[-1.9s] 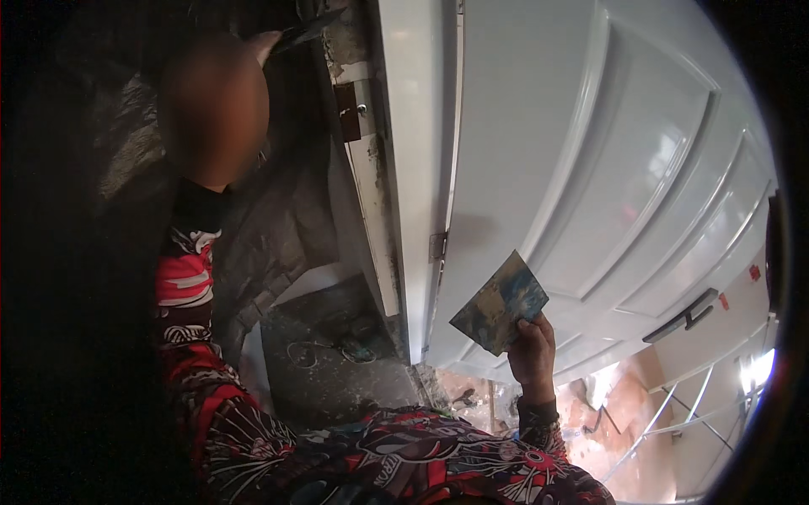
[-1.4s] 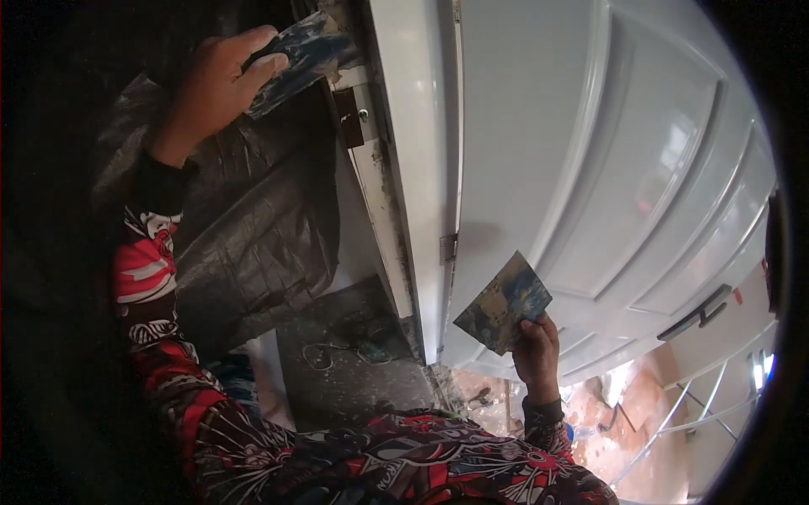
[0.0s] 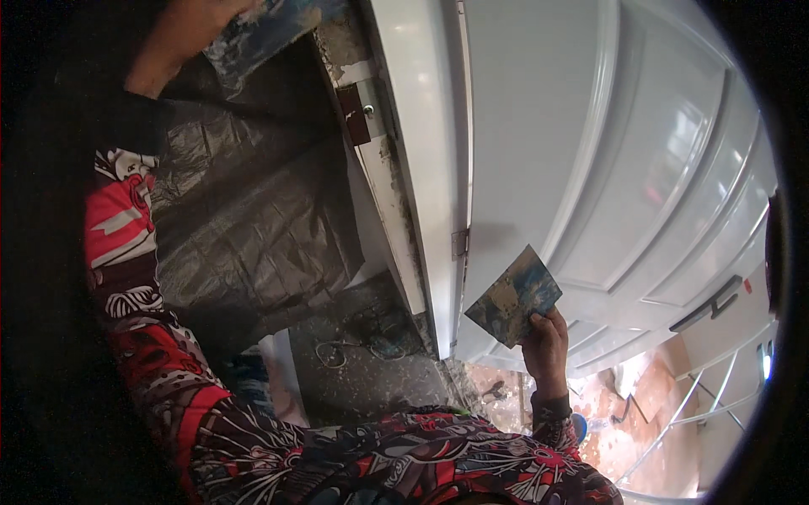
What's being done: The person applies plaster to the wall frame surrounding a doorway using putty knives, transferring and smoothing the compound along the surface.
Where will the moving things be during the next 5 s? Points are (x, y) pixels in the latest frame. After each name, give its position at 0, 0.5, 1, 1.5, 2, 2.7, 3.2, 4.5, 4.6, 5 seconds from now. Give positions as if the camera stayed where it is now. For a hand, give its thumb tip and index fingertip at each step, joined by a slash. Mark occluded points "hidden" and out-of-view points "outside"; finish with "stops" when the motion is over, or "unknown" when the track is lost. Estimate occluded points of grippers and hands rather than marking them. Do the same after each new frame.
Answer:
blue steel putty blade: (265, 34) (247, 32) (406, 248) (384, 238) (288, 68) (301, 76) (280, 52) (440, 327) (437, 311) (340, 150)
plaster-smeared steel putty blade: (514, 298) (506, 297) (476, 262) (467, 261) (467, 283) (470, 288) (473, 294) (479, 333) (500, 336) (524, 309)
left hand: outside/(246, 1) outside/(233, 9) (365, 234)/(376, 218) (348, 239)/(363, 229) (268, 53)/(262, 35) (288, 67)/(277, 39) (271, 13)/(259, 22) (432, 310)/(435, 314) (427, 301)/(428, 303) (346, 191)/(324, 174)
right hand: (536, 316)/(529, 294) (529, 317)/(522, 294) (506, 284)/(494, 264) (491, 286)/(479, 261) (489, 308)/(481, 285) (492, 313)/(483, 292) (493, 317)/(486, 298) (495, 354)/(494, 334) (512, 358)/(513, 337) (536, 332)/(540, 308)

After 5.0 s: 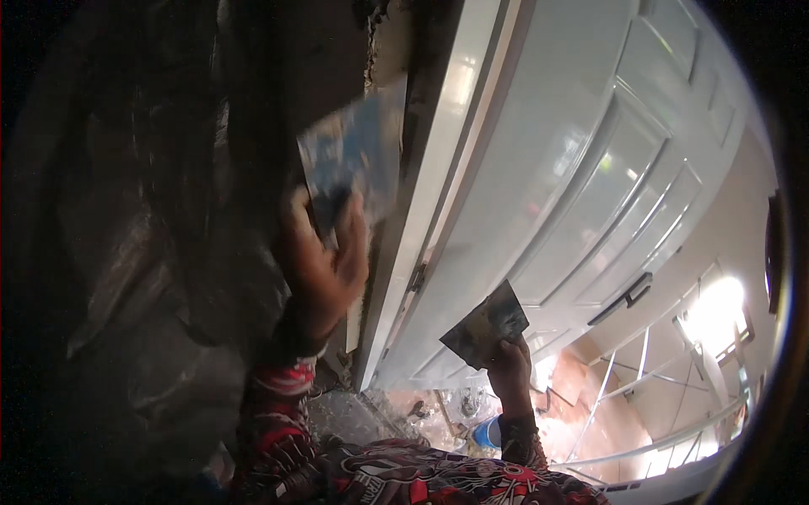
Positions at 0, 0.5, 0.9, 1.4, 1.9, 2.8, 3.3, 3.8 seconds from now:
blue steel putty blade: (354, 158) outside outside (433, 41) (435, 111) (307, 237) (119, 250) hidden
plaster-smeared steel putty blade: (487, 326) (509, 318) (515, 317) (511, 314) (509, 315) (495, 328) (445, 381) (451, 389)
black plastic sheet: (164, 252) (164, 252) (164, 252) (164, 252) (164, 252) (137, 266) (212, 242) (199, 216)
left hand: (354, 208)/(327, 185) outside/(358, 5) (377, 17)/(360, 18) (411, 72)/(405, 73) (366, 150)/(404, 108) (281, 282)/(280, 257) (301, 377)/(303, 361) (276, 362)/(278, 346)
right hand: (505, 343)/(500, 322) (529, 334)/(518, 318) (533, 333)/(523, 315) (532, 329)/(521, 311) (531, 328)/(520, 310) (517, 343)/(508, 326) (462, 387)/(455, 381) (454, 406)/(459, 397)

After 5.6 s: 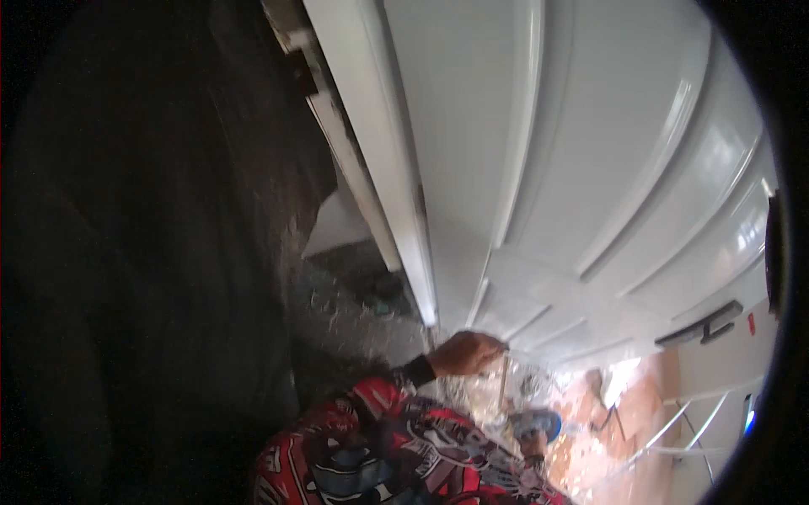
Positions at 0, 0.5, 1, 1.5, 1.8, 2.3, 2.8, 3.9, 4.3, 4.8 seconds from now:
blue steel putty blade: (502, 350) (496, 365) (478, 357) (474, 370) (480, 369) (484, 370) (486, 379) (530, 353) stops
plaster-smeared steel putty blade: (531, 424) (542, 420) (547, 417) (548, 428) (548, 436) (549, 440) (532, 467) (560, 422) (563, 420) (565, 416)
left hand: (497, 357)/(504, 349) (493, 369)/(493, 366) (465, 362)/(468, 359) (465, 374)/(469, 372) (464, 372)/(470, 369) (466, 373)/(475, 369) (473, 377)/(480, 375) (529, 349)/(519, 346) (523, 350)/(515, 347) (522, 346)/(515, 342)
right hand: (520, 437)/(530, 430) (533, 431)/(537, 426) (552, 424)/(548, 421) (554, 435)/(549, 434) (554, 442)/(551, 440) (553, 447)/(552, 442) (534, 470)/(535, 470) (550, 429)/(550, 430) (555, 427)/(556, 427) (556, 423)/(559, 422)

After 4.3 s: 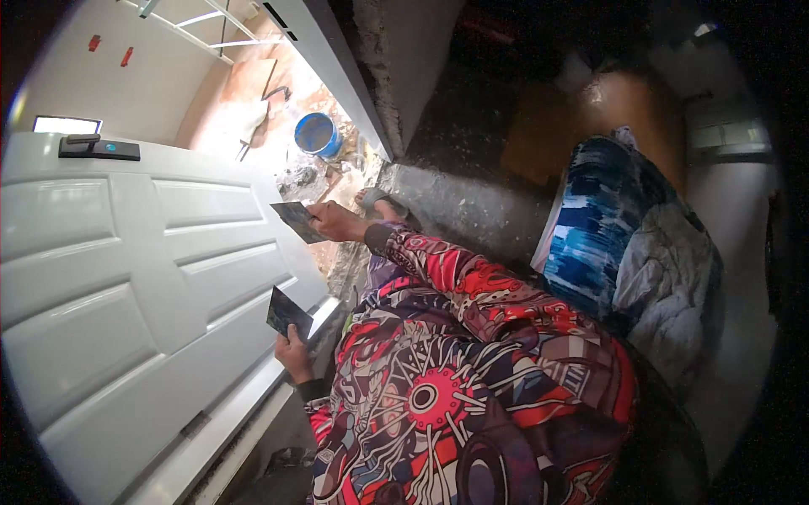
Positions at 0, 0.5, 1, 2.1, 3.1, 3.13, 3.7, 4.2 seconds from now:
blue steel putty blade: (288, 316) (287, 315) (295, 329) (262, 246) (188, 199) (192, 198) (214, 209) (311, 237)
plaster-smeared steel putty blade: (300, 221) (296, 220) (312, 247) (309, 224) (274, 213) (279, 212) (289, 218) (322, 235)
white paneled door: (145, 290) (145, 290) (145, 290) (131, 261) (70, 331) (74, 324) (100, 285) (161, 341)
left hand: (290, 325)/(295, 329) (289, 326)/(293, 330) (301, 336)/(300, 336) (272, 244)/(269, 243) (183, 202)/(182, 196) (186, 201)/(186, 196) (211, 220)/(211, 217) (294, 241)/(298, 235)
right hand: (311, 221)/(311, 216) (308, 222)/(306, 216) (323, 243)/(326, 238) (330, 228)/(331, 224) (281, 210)/(286, 207) (284, 209)/(289, 206) (304, 217)/(304, 218) (327, 223)/(325, 221)

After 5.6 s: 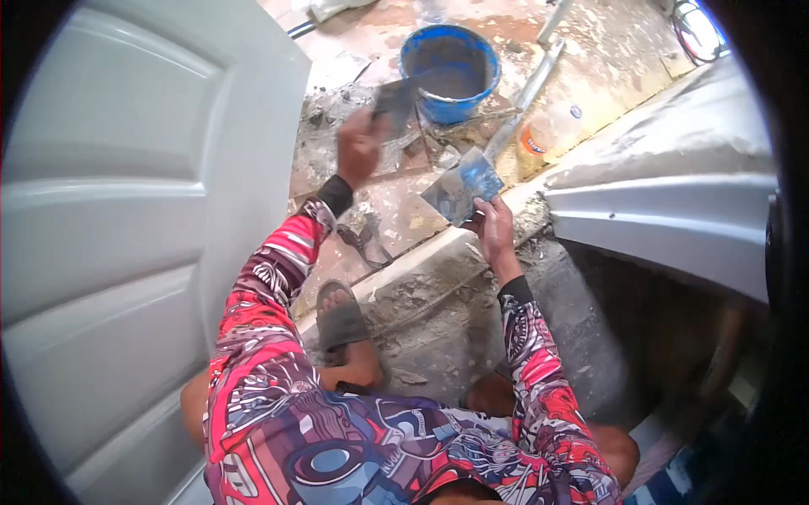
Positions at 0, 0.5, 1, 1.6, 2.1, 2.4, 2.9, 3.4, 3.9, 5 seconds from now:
blue steel putty blade: (393, 109) (326, 139) (296, 108) (303, 117) (316, 108) (323, 127) (333, 139) (345, 158) (396, 122) (381, 112)
plaster-smeared steel putty blade: (463, 187) (455, 211) (455, 217) (456, 225) (460, 226) (456, 223) (461, 225) (438, 208) (427, 162) (480, 180)
left hand: (386, 119)/(386, 118) (320, 144)/(316, 146) (292, 116)/(293, 114) (291, 132)/(294, 124) (310, 115)/(309, 113) (304, 135)/(313, 124) (320, 150)/(323, 142) (342, 158)/(346, 152) (375, 138)/(385, 121) (357, 122)/(367, 106)
right hand: (477, 200)/(473, 193) (469, 223)/(466, 218) (470, 234)/(469, 227) (469, 242)/(469, 234) (472, 244)/(473, 235) (469, 241)/(469, 234) (475, 245)/(474, 236) (452, 217)/(450, 208) (453, 173)/(453, 164) (506, 204)/(500, 181)

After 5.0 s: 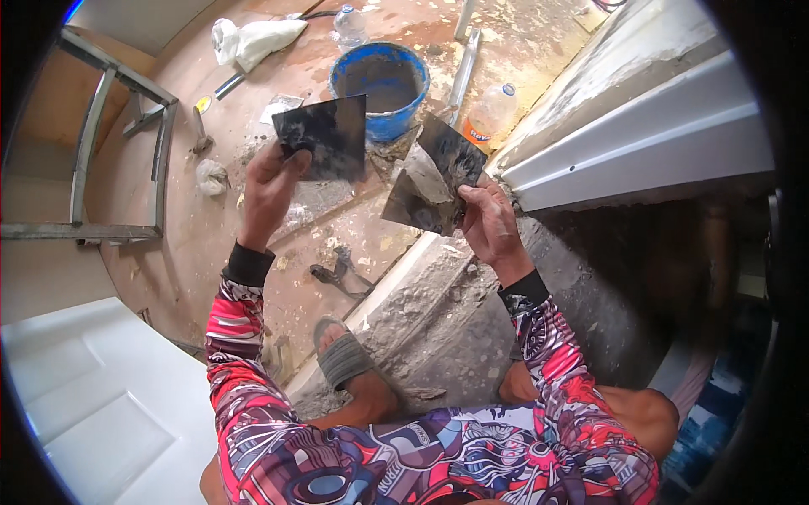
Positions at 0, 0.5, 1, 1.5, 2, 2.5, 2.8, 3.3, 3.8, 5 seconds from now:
blue steel putty blade: (324, 138) (378, 179) (332, 138) (383, 140) (461, 158) (503, 107) (753, 186) hidden hidden hidden
plaster-smeared steel putty blade: (434, 174) (420, 182) (424, 201) (449, 162) (504, 165) (497, 183) (508, 219) (570, 263) (579, 261) (573, 254)
left hand: (303, 153)/(309, 137) (366, 163)/(387, 165) (312, 138)/(321, 143) (344, 149)/(351, 131) (400, 168)/(438, 147) (438, 123)/(500, 107) unknown
right hand: (466, 188)/(453, 169) (444, 196)/(434, 171) (453, 213)/(441, 190) (474, 180)/(463, 154) (513, 195)/(510, 166) (520, 212)/(514, 184) (533, 215)/(526, 215) (601, 266)/(573, 239) (603, 266)/(579, 236) (593, 260)/(576, 229)

